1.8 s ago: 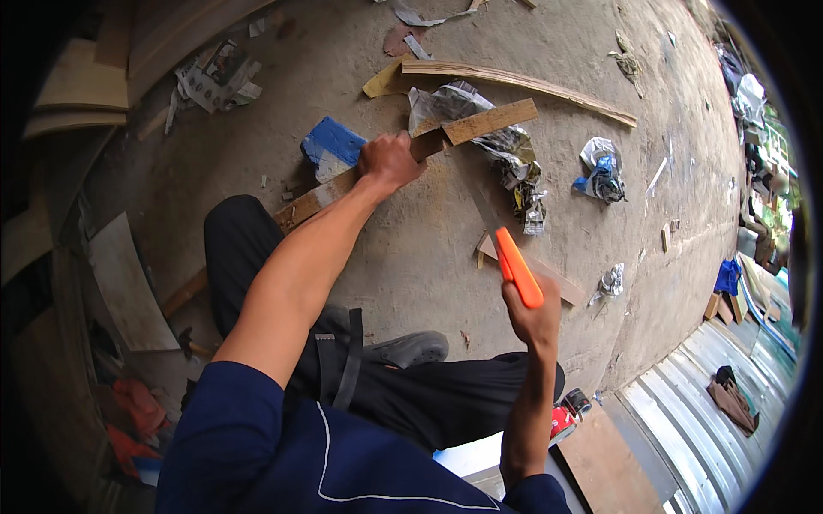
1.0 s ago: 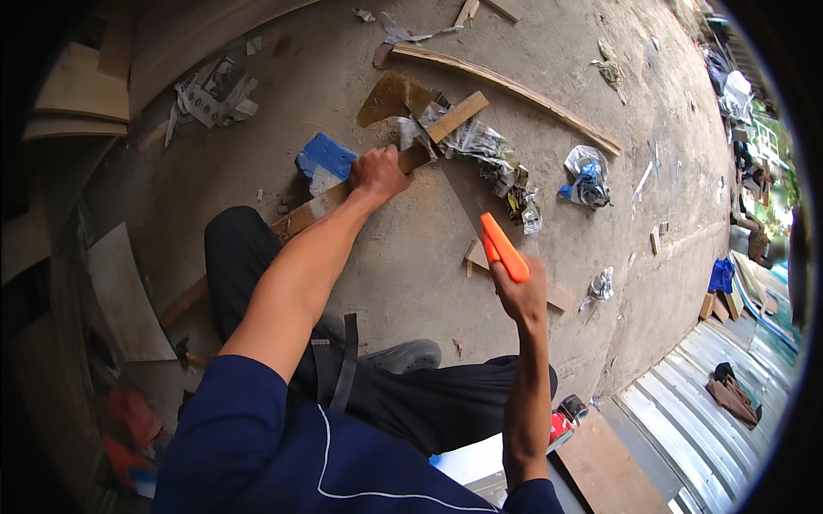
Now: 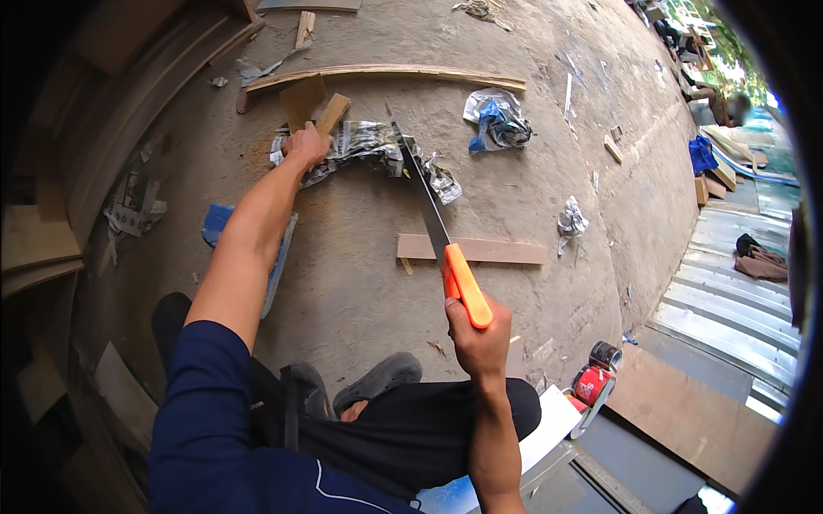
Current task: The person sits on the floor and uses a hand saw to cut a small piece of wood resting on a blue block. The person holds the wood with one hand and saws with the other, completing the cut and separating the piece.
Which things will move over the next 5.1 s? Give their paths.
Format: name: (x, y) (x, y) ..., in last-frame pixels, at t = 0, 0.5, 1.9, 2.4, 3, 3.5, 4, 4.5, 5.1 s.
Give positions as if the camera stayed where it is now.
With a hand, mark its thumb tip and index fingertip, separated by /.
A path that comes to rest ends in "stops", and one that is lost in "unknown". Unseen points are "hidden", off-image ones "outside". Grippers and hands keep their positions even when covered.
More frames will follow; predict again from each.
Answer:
hand saw with orange handle: (442, 242) (449, 232) (297, 176) (303, 199) (339, 160) (340, 188) (345, 198) (344, 199) (351, 180)
short wooden block: (329, 118) (330, 116) (293, 482) (303, 468) (292, 416) (314, 424) (325, 422) (327, 420) (336, 406)
left hand: (334, 141)/(301, 125) (318, 140)/(299, 122) (286, 270)/(289, 218) (344, 269)/(327, 223) (323, 241)/(325, 220) (331, 240)/(332, 227) (335, 238)/(337, 226) (338, 238)/(341, 228) (323, 213)/(338, 214)
right hand: (448, 300)/(453, 311) (450, 283)/(458, 294) (320, 268)/(319, 236) (334, 277)/(337, 253) (352, 239)/(358, 223) (344, 257)/(352, 240) (344, 268)/(358, 247) (344, 271)/(360, 249) (336, 260)/(354, 233)

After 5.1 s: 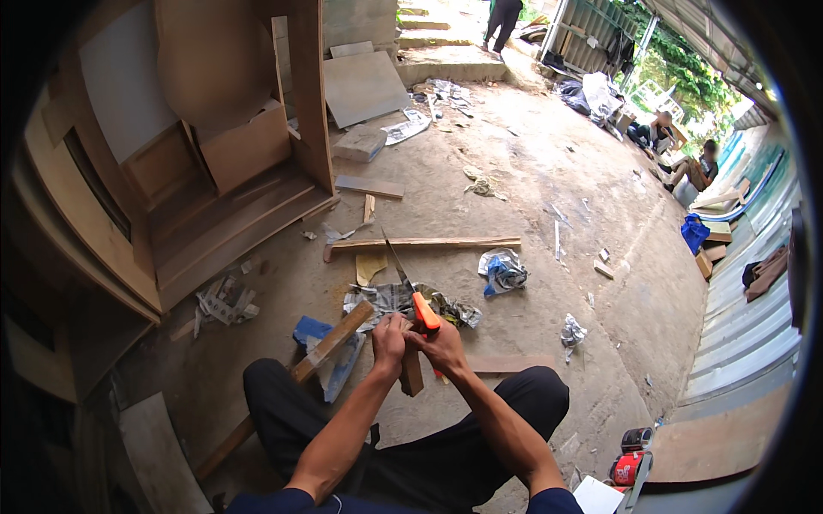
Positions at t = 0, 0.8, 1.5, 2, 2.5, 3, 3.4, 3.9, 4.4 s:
hand saw with orange handle: (415, 293) (411, 290) (400, 290) (396, 303) (350, 309) (272, 333) (251, 413) (224, 419) (251, 426)
short wooden block: (410, 361) (392, 331) (382, 336) (381, 342) (352, 346) (288, 398) (228, 467) (227, 494) (247, 507)
left hand: (398, 313)/(406, 316) (406, 319)/(409, 320) (368, 297)/(376, 296) (365, 323)/(367, 318) (303, 303)/(310, 320) (256, 362)/(247, 358) (197, 455)/(196, 448) (222, 499)/(233, 499) outside/(248, 505)
right hand: (406, 335)/(415, 325) (411, 315)/(414, 319) (392, 346)/(402, 322) (399, 353)/(402, 331) (367, 355)/(362, 330) (281, 386)/(291, 367) (269, 437)/(261, 418) (237, 439)/(236, 432) (252, 441)/(264, 436)

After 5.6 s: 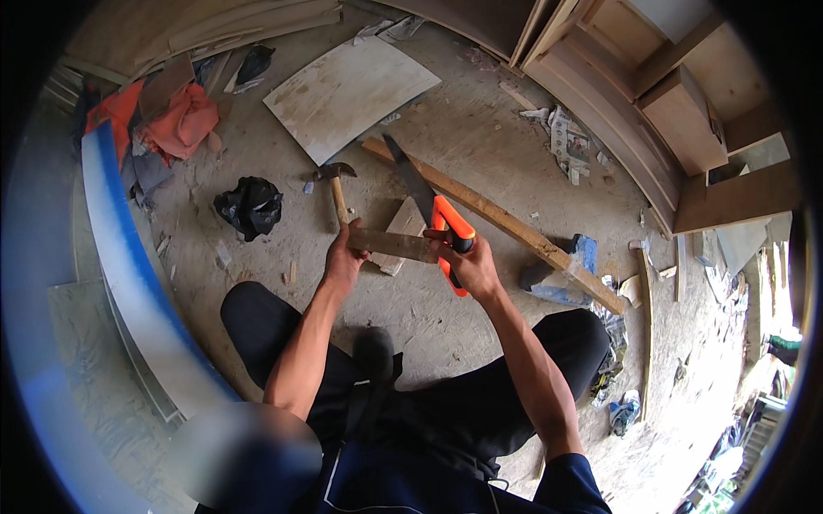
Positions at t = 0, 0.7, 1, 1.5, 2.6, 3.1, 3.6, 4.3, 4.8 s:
hand saw with orange handle: (433, 208) (505, 207) (499, 211) (508, 221) (656, 318) (657, 345) (660, 369) (645, 336) (638, 332)
long wooden beam: (499, 216) (499, 216) (499, 216) (499, 216) (546, 245) (548, 245) (545, 235) (552, 236) (550, 241)
short wooden block: (395, 244) (383, 216) (385, 222) (393, 213) (365, 202) stops
left hand: (341, 222)/(359, 221) (378, 230)/(367, 216) (378, 233)/(373, 215) (409, 258)/(389, 208) (533, 265)/(534, 234) (552, 249)/(537, 236) (545, 252)/(535, 247) (544, 249)/(538, 247) (550, 268)/(531, 250)
right hand: (435, 243)/(441, 221) (491, 244)/(496, 234) (491, 251)/(497, 241) (498, 261)/(504, 252) (648, 319)/(645, 318) (657, 356)/(652, 351) (655, 383)/(652, 382) (632, 357)/(632, 353) (625, 349)/(627, 345)

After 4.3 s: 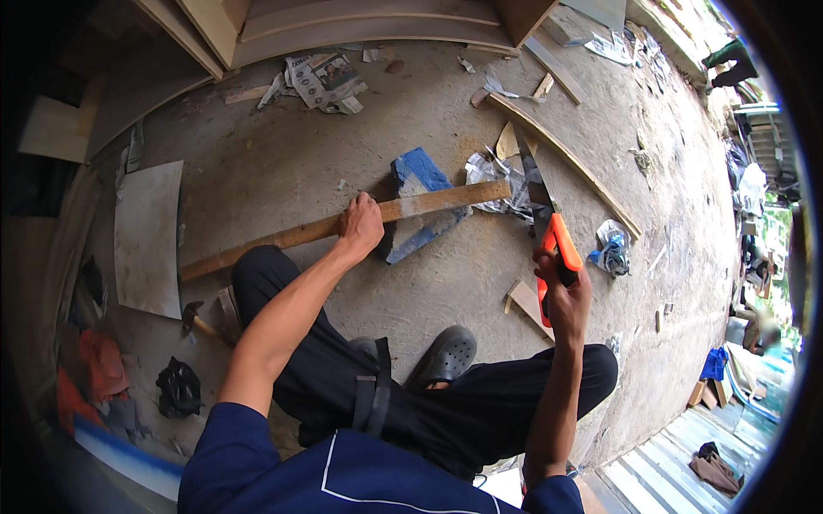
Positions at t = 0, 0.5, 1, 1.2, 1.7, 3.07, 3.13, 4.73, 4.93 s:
hand saw with orange handle: (548, 218) (536, 217) (547, 222) (539, 219) (538, 228) (514, 221) (503, 219) (494, 242) (496, 243)
long wooden beam: (345, 222) (354, 224) (363, 240) (350, 238) (366, 232) (440, 206) (439, 204) (461, 208) (461, 205)
left hand: (377, 209)/(373, 209) (401, 218)/(374, 213) (410, 229)/(384, 215) (381, 210)/(359, 220) (396, 214)/(371, 213) (456, 223)/(441, 199) (458, 221)/(442, 200) (470, 204)/(454, 199) (466, 204)/(452, 198)
right hand: (545, 260)/(545, 249) (533, 253)/(536, 238) (543, 250)/(545, 234) (539, 249)/(542, 231) (536, 258)/(539, 242) (508, 260)/(514, 272) (497, 259)/(505, 270) (488, 283)/(493, 283) (490, 282)/(493, 285)

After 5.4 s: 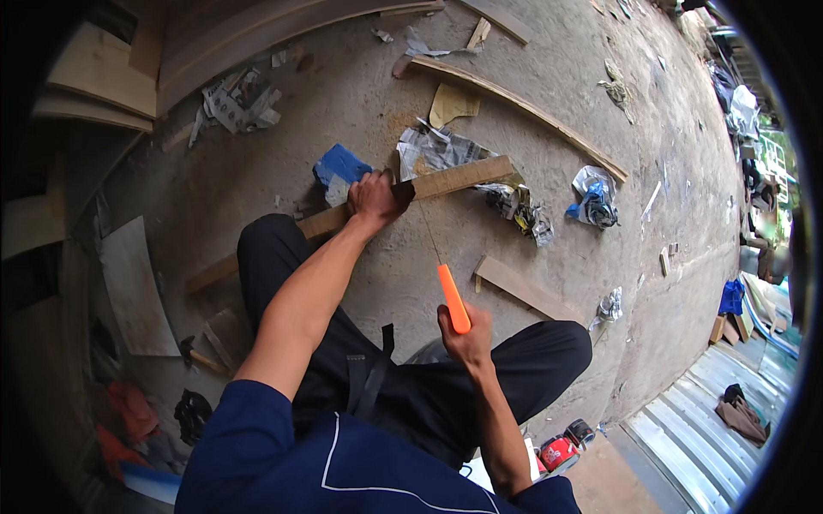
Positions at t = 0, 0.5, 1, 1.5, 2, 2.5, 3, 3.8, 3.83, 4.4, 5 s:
hand saw with orange handle: (440, 261) (456, 289) (480, 271) (425, 204) (417, 213) (437, 262) (450, 247) (429, 242) (429, 242) (424, 247) (423, 249)
left hand: (407, 190)/(390, 182) (410, 186)/(391, 182) (420, 189)/(403, 180) (405, 187)/(393, 186) (410, 185)/(387, 183) (407, 189)/(389, 186) (423, 193)/(401, 185) (412, 189)/(396, 187) (412, 189)/(395, 188) (401, 187)/(388, 186) (400, 189)/(389, 189)
right hand: (438, 311)/(444, 312) (459, 345)/(464, 347) (471, 334)/(479, 337) (427, 252)/(433, 253) (418, 264)/(423, 263) (436, 309)/(440, 307) (444, 292)/(449, 295) (427, 291)/(431, 288) (427, 292)/(431, 290) (424, 300)/(428, 297) (417, 306)/(424, 303)

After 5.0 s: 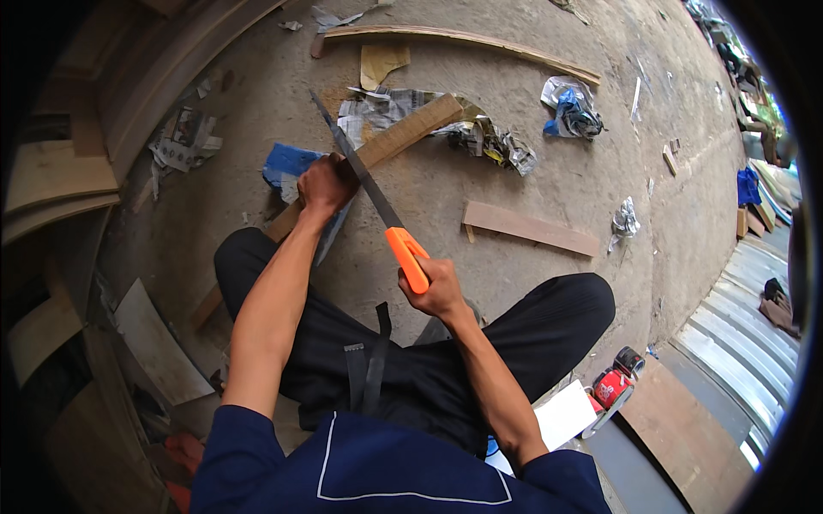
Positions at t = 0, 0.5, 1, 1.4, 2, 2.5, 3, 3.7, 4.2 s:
hand saw with orange handle: (387, 217) (385, 216) (384, 201) (399, 206) (409, 214) (392, 191) (413, 226) (406, 212) (395, 202)
left hand: (351, 164)/(341, 168) (358, 175)/(340, 165) (358, 179)/(340, 160) (375, 177)/(354, 160) (372, 161)/(354, 158) stops
right hand: (400, 279)/(407, 274) (395, 270)/(402, 265) (405, 258)/(410, 254) (415, 262)/(419, 260) (424, 271)/(427, 266) (407, 249)/(414, 246) (429, 283)/(434, 280) (422, 272)/(427, 269) (408, 267)/(415, 260)

